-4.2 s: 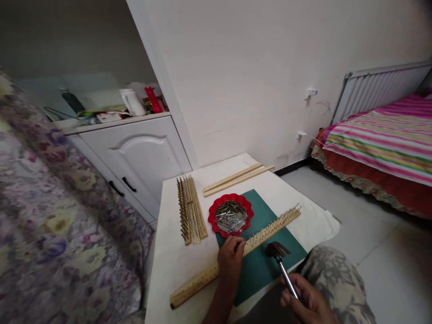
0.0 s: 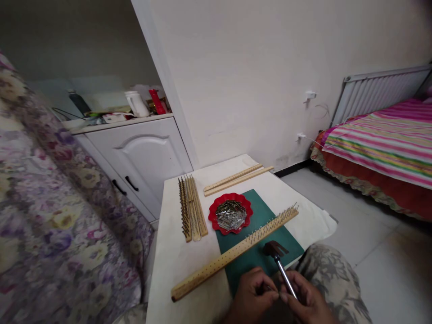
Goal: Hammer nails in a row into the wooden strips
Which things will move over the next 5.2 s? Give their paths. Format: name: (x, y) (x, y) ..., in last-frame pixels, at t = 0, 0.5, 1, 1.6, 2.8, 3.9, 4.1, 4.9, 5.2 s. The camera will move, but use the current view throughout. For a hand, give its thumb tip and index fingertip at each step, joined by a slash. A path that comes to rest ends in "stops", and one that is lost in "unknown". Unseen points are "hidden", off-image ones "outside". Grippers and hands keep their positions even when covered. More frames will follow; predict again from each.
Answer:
claw hammer: (284, 275) (290, 275) (288, 278) (289, 279) (266, 264) (288, 291) (289, 289) (292, 284) (292, 286)
long wooden strip partly studded with nails: (237, 251) (237, 251) (237, 251) (237, 251) (237, 251) (240, 250) (243, 248) (247, 245) (245, 246)
small steel nail: (278, 294) (251, 252) (247, 241) (248, 242) (247, 246) hidden hidden hidden hidden
left hand: (277, 297)/(275, 296) (252, 256)/(253, 260) (247, 244)/(250, 247) (246, 244)/(250, 247) (247, 246)/(251, 250) (230, 264)/(231, 253) (232, 262)/(234, 252) (236, 263)/(237, 252) (233, 257)/(234, 249)
right hand: (281, 294)/(282, 287) (284, 285)/(284, 284) (284, 286)/(282, 284) (283, 289)/(281, 284) (265, 272)/(263, 276) (290, 304)/(286, 302) unknown

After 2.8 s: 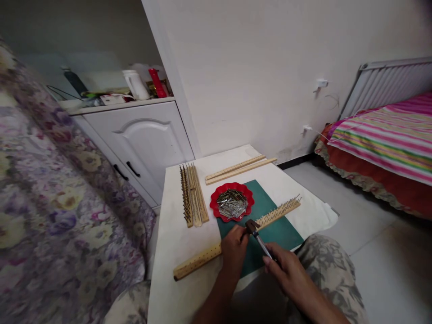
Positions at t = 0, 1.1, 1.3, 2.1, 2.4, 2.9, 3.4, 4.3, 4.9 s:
claw hammer: (265, 250) (285, 275) (286, 273) (289, 269) (288, 271) (290, 267) (289, 267) (294, 280) (292, 275)
long wooden strip partly studded with nails: (239, 237) (239, 237) (242, 235) (246, 230) stops
small steel nail: hidden hidden hidden hidden hidden hidden hidden (281, 287) (246, 235)
left hand: (246, 233)/(251, 236) (230, 249)/(231, 238) (231, 246)/(234, 237) (235, 247)/(236, 237) (232, 242)/(234, 235) (223, 213)/(224, 216) (224, 212)/(223, 216) (277, 286)/(278, 289) (246, 238)/(249, 241)
right hand: (265, 257)/(262, 261) (287, 287)/(282, 284) unknown

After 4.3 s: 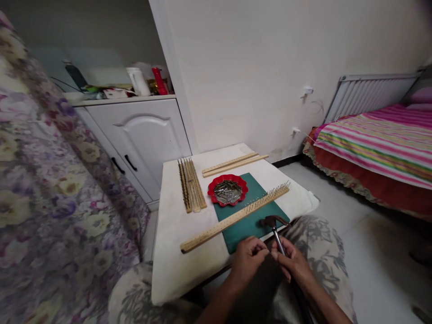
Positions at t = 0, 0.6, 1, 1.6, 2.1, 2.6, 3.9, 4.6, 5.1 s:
claw hammer: (280, 247) (279, 245) (279, 243) (277, 242) (259, 221) (254, 220) (271, 238) (273, 239) (275, 236)
small steel nail: (269, 252) (240, 214) (240, 207) (242, 208) (241, 209) (240, 210) hidden hidden hidden
left hand: (266, 252)/(267, 254) (240, 216)/(242, 218) (240, 209)/(242, 210) (240, 208)/(243, 209) (240, 210)/(243, 211) (239, 210)/(242, 212) (222, 196)/(221, 199) (222, 197)/(223, 201) (258, 246)/(261, 248)
right hand: (271, 251)/(275, 250) (272, 247)/(274, 248) (272, 247)/(273, 250) (276, 247)/(272, 248) (256, 221)/(252, 222) (251, 219)/(249, 221) (272, 242)/(267, 246) (273, 244)/(267, 243) (271, 243)/(269, 238)

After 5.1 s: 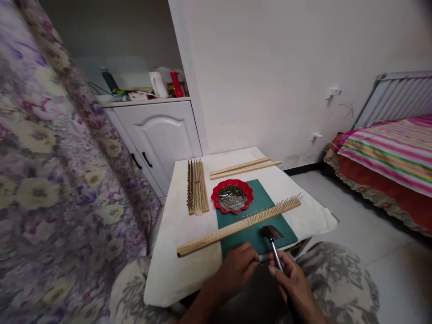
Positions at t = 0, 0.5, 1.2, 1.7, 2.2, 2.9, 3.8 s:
claw hammer: (277, 257) (280, 255) (279, 256) (278, 256) (270, 248) (257, 240) (263, 258)
small steel nail: (261, 263) (269, 262) (244, 220) (244, 220) (245, 221) (244, 223) hidden
left hand: (256, 265)/(259, 268) (266, 261)/(265, 262) (243, 222)/(245, 224) (243, 222)/(247, 224) (244, 223)/(247, 226) (243, 225)/(246, 227) (223, 205)/(223, 207)
right hand: (270, 265)/(270, 258) (271, 264)/(272, 257) (271, 261)/(271, 257) (271, 261)/(271, 258) (270, 254)/(264, 253) (255, 242)/(252, 243) (264, 266)/(259, 269)

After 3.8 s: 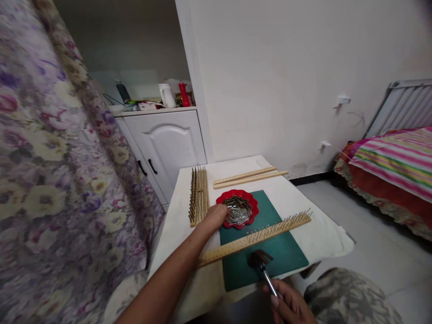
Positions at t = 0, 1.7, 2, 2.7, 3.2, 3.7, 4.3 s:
claw hammer: (270, 284) (273, 287) (282, 277) (284, 280) (282, 279) (280, 278) (256, 256)
small steel nail: hidden hidden (253, 274) (272, 288) (242, 236) stops
left hand: (227, 218)/(227, 220) (225, 217)/(225, 219) (244, 271)/(248, 274) (270, 288)/(268, 288) (242, 236)/(244, 240) stops
right hand: (271, 295)/(265, 296) (272, 299)/(267, 293) (275, 288)/(274, 279) (275, 288)/(275, 279) (274, 288)/(274, 279) (277, 287)/(274, 281) (252, 259)/(248, 255)

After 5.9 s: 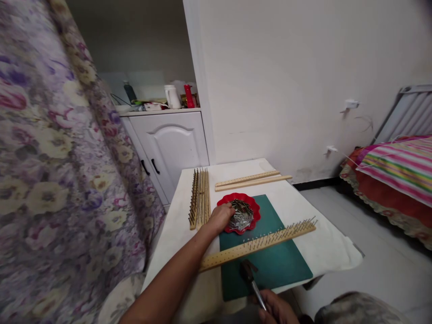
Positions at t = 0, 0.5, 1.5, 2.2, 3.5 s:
claw hammer: (258, 298) (256, 297) (279, 294) (285, 296) (271, 285)
small steel nail: hidden hidden (262, 300) (266, 298) (247, 247)
left hand: (233, 216)/(235, 219) (233, 219)/(231, 222) (263, 300)/(260, 289) (261, 296)/(258, 292) (245, 248)/(249, 253)

